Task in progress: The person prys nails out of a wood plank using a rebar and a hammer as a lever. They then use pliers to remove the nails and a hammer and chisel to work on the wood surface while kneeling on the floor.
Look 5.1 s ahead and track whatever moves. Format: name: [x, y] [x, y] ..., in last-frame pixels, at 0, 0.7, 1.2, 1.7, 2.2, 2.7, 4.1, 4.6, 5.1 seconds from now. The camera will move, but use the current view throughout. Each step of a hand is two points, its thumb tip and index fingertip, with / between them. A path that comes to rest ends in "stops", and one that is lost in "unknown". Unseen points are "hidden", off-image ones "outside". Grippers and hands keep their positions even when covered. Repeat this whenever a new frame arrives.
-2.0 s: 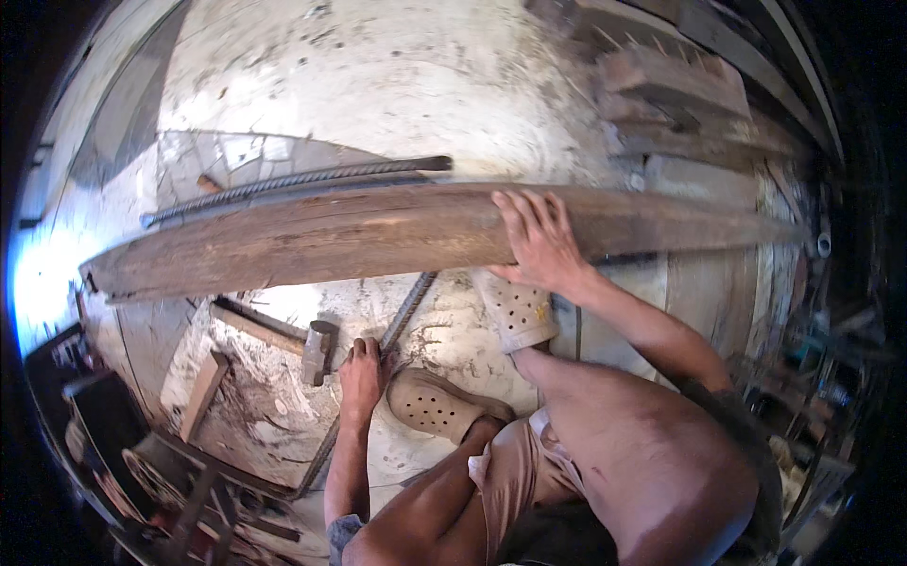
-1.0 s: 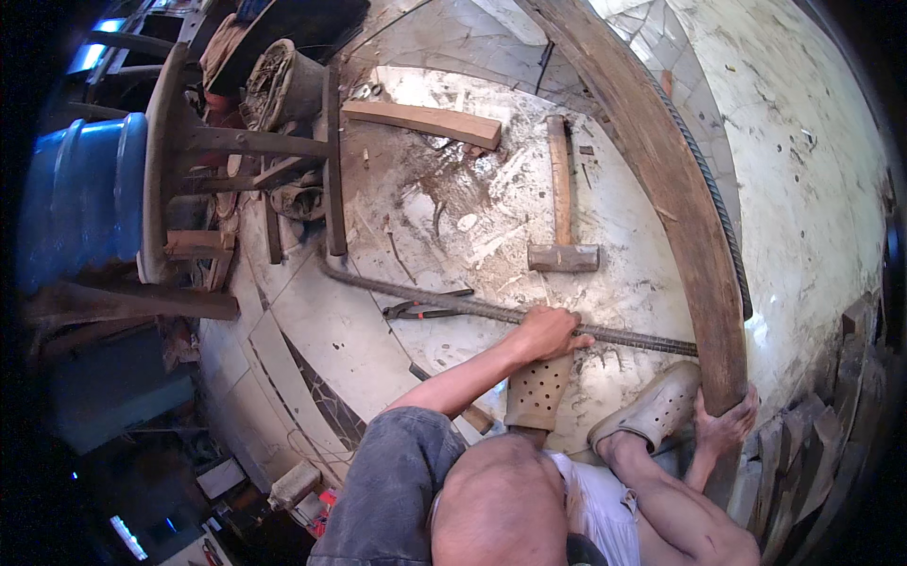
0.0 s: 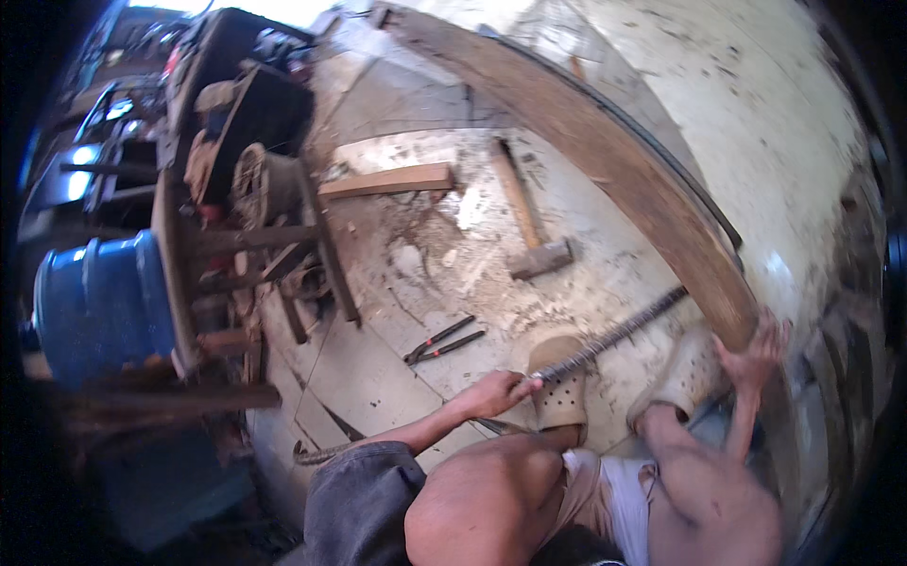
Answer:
long wooden plank: [666, 219] [676, 249] [667, 230] [661, 226] [662, 238] [691, 288] [663, 262] [687, 276] [682, 289]
dark bent rebar crowbar: [524, 385] [432, 407] [439, 395] [472, 395] [467, 384] [514, 377] stops
wooden-handled sledgehammer: [529, 226] [529, 226] [529, 226] [529, 226] [529, 226] [529, 226] [484, 260] [470, 269] [470, 269]
left hand: [539, 381]/[520, 391] [415, 418]/[392, 438] [437, 402]/[420, 409] [470, 405]/[458, 408] [460, 406]/[446, 402] [452, 259]/[474, 260] [509, 304]/[499, 273] [502, 175]/[534, 178] [575, 161]/[582, 163]
right hand: [722, 334]/[764, 302] [709, 338]/[751, 305] [712, 337]/[754, 304] [708, 339]/[751, 311] [702, 342]/[741, 311] [688, 354]/[731, 320] [682, 350]/[721, 312] [708, 311]/[740, 296] [706, 263]/[718, 275]

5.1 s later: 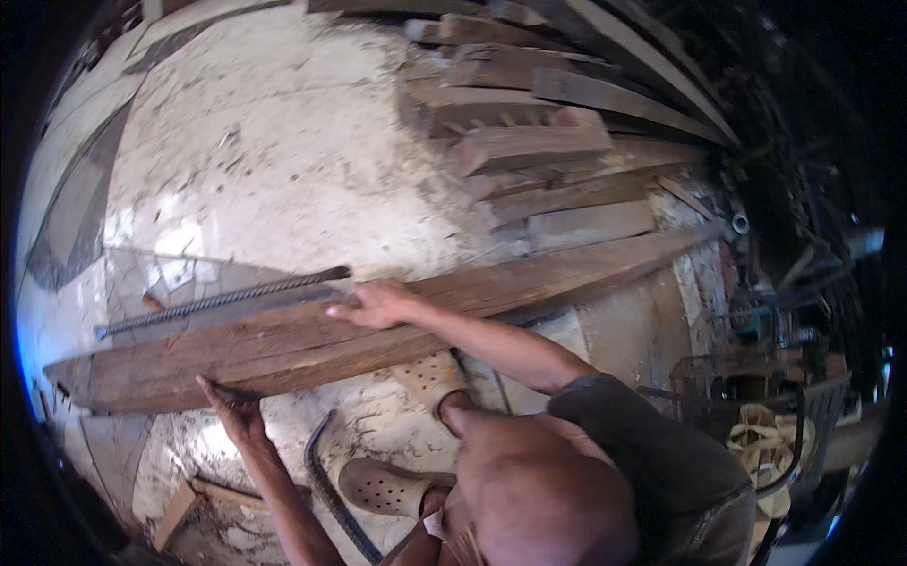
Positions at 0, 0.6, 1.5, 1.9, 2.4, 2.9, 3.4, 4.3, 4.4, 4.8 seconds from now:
long wooden plank: [361, 337] [365, 376] [317, 352] [292, 366] [256, 375] [287, 364] [227, 373] stops
left hand: [197, 381]/[213, 363] [215, 442]/[225, 414] [209, 386]/[225, 385] [245, 421]/[253, 419] [252, 366]/[226, 355] [264, 362]/[221, 347] [345, 531]/[339, 535] [314, 554]/[313, 558] [319, 545]/[318, 548] [344, 548]/[342, 550]
right hand: [334, 316]/[364, 299] [347, 374]/[375, 343] [367, 358]/[350, 318] [359, 348]/[343, 307] [398, 362]/[363, 291] [387, 356]/[361, 296] [355, 318]/[348, 279] [166, 341]/[165, 320] [148, 384]/[145, 361] [113, 413]/[102, 402]

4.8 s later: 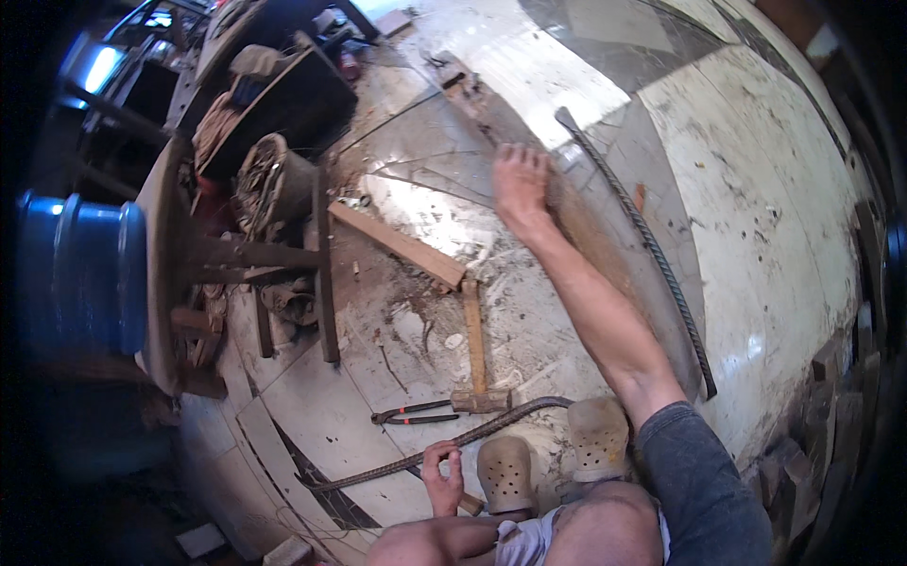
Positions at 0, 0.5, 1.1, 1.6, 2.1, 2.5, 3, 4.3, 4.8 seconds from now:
bluish rebar crowbar with claw: [648, 238] [648, 238] [648, 238] [648, 238] [648, 238] [647, 248] [657, 242] [259, 228] [256, 228]
thin dark wood strip: hidden [502, 283] [723, 243] [719, 167] hidden hidden hidden hidden hidden
left hand: [457, 455]/[454, 452] [458, 440]/[457, 440] [466, 435]/[469, 434] [455, 430]/[462, 427] [435, 415]/[442, 410] [439, 427]/[446, 425] [473, 411]/[472, 407] unknown
right hand: [508, 167]/[511, 148] [407, 227]/[410, 199] [691, 103]/[701, 96] [635, 205]/[632, 197] unknown

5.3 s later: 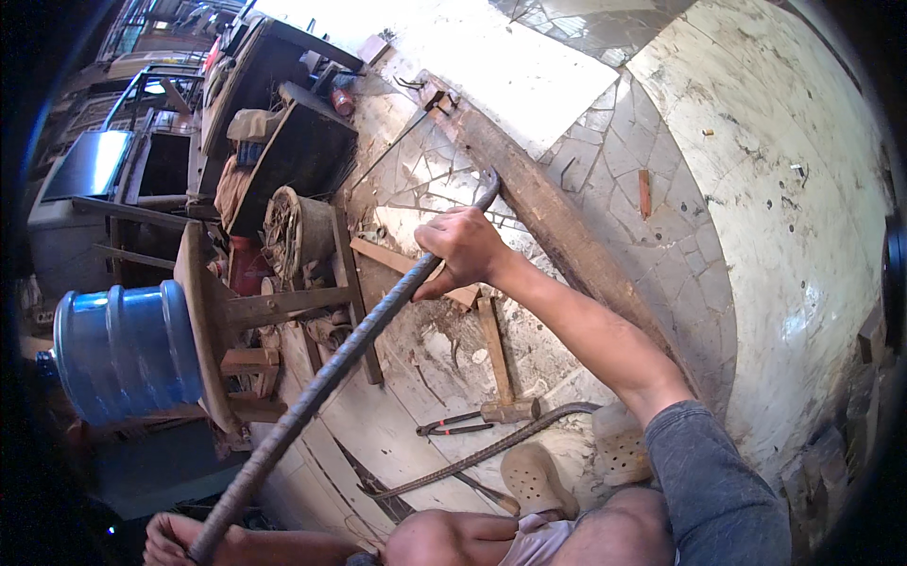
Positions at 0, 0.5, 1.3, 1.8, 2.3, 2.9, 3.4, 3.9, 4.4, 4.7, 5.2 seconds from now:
bluish rebar crowbar with claw: [347, 354] [423, 389] [454, 484] [533, 435] [505, 445] [529, 433] [527, 417] [594, 407] [572, 449] [530, 463] [286, 458]
right hand: [413, 297]/[442, 250] [440, 245]/[466, 246] [519, 275]/[498, 240] [560, 362]/[563, 347] outside outside outside [673, 535]/[683, 530] outside outside [470, 453]/[420, 468]

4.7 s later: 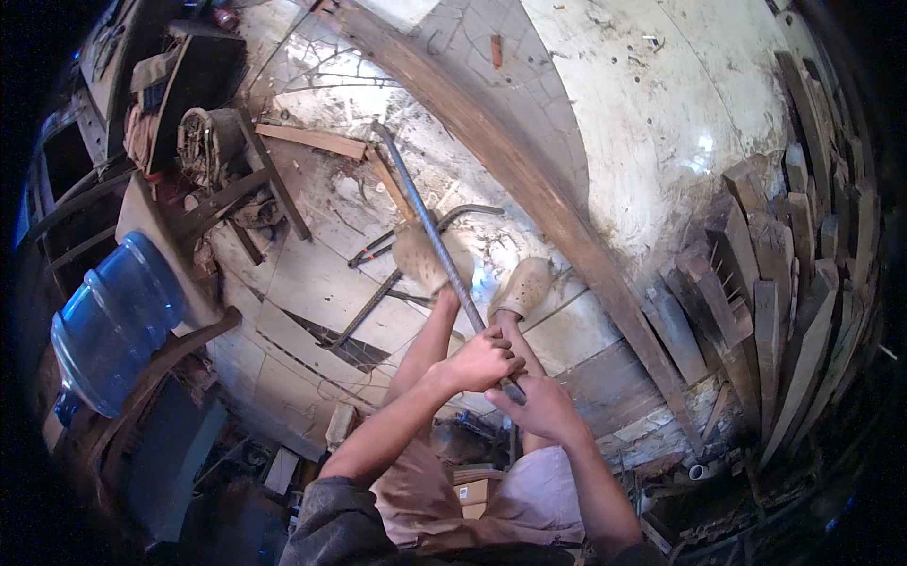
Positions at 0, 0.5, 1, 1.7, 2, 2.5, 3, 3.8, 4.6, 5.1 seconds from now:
bluish rebar crowbar with claw: [432, 233] [340, 232] [210, 289] [164, 184] [172, 158] [246, 152] [271, 155] [393, 161] [433, 160] [428, 165]
left hand: [499, 379]/[512, 365] [379, 390]/[352, 384] [164, 476]/[165, 443] [78, 372]/[82, 331] [73, 368]/[80, 333] [178, 422]/[173, 411] [256, 421]/[243, 412] [441, 403]/[447, 389] [509, 336]/[507, 334] [502, 317]/[499, 312]
right hand: [499, 387]/[519, 368] [392, 227]/[365, 252] [285, 204]/[271, 225] [255, 100]/[231, 119] [265, 88]/[234, 105] [312, 112]/[286, 141] [320, 116]/[298, 151] [370, 143]/[407, 181] [496, 352]/[521, 348] [496, 336]/[520, 313]

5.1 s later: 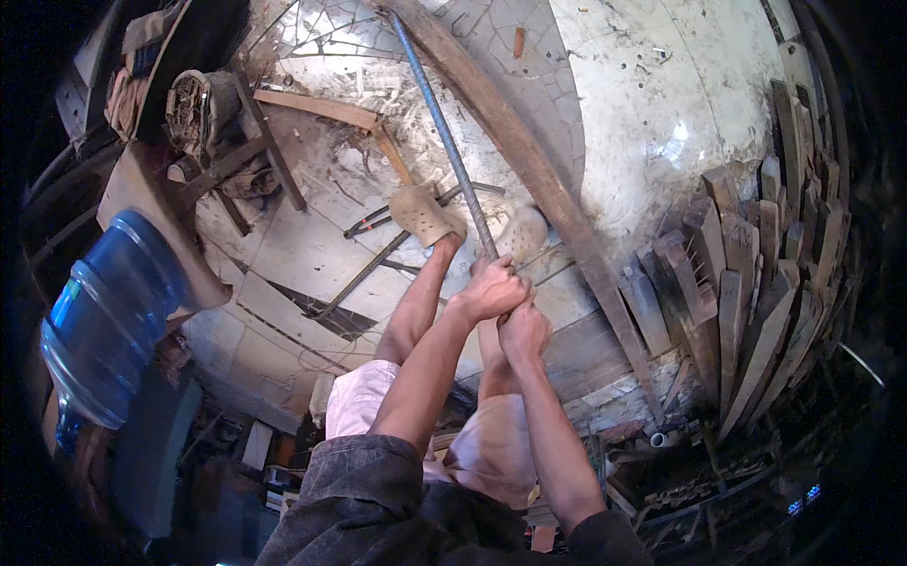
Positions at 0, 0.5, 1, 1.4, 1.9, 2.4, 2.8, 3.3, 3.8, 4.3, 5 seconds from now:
bluish rebar crowbar with claw: [451, 149] [492, 128] [451, 162] [453, 164] [445, 165] outside hidden hidden outside outside outside
left hand: [515, 293]/[511, 288] [583, 231]/[585, 224] [520, 276]/[517, 277] [506, 258]/[520, 231] [469, 135]/[493, 156] outside outside outside outside outside [379, 44]/[395, 50]
right hand: [508, 309]/[528, 289] [588, 235]/[599, 214] [518, 292]/[522, 293] [519, 290]/[536, 284] [580, 360]/[628, 351] unknown

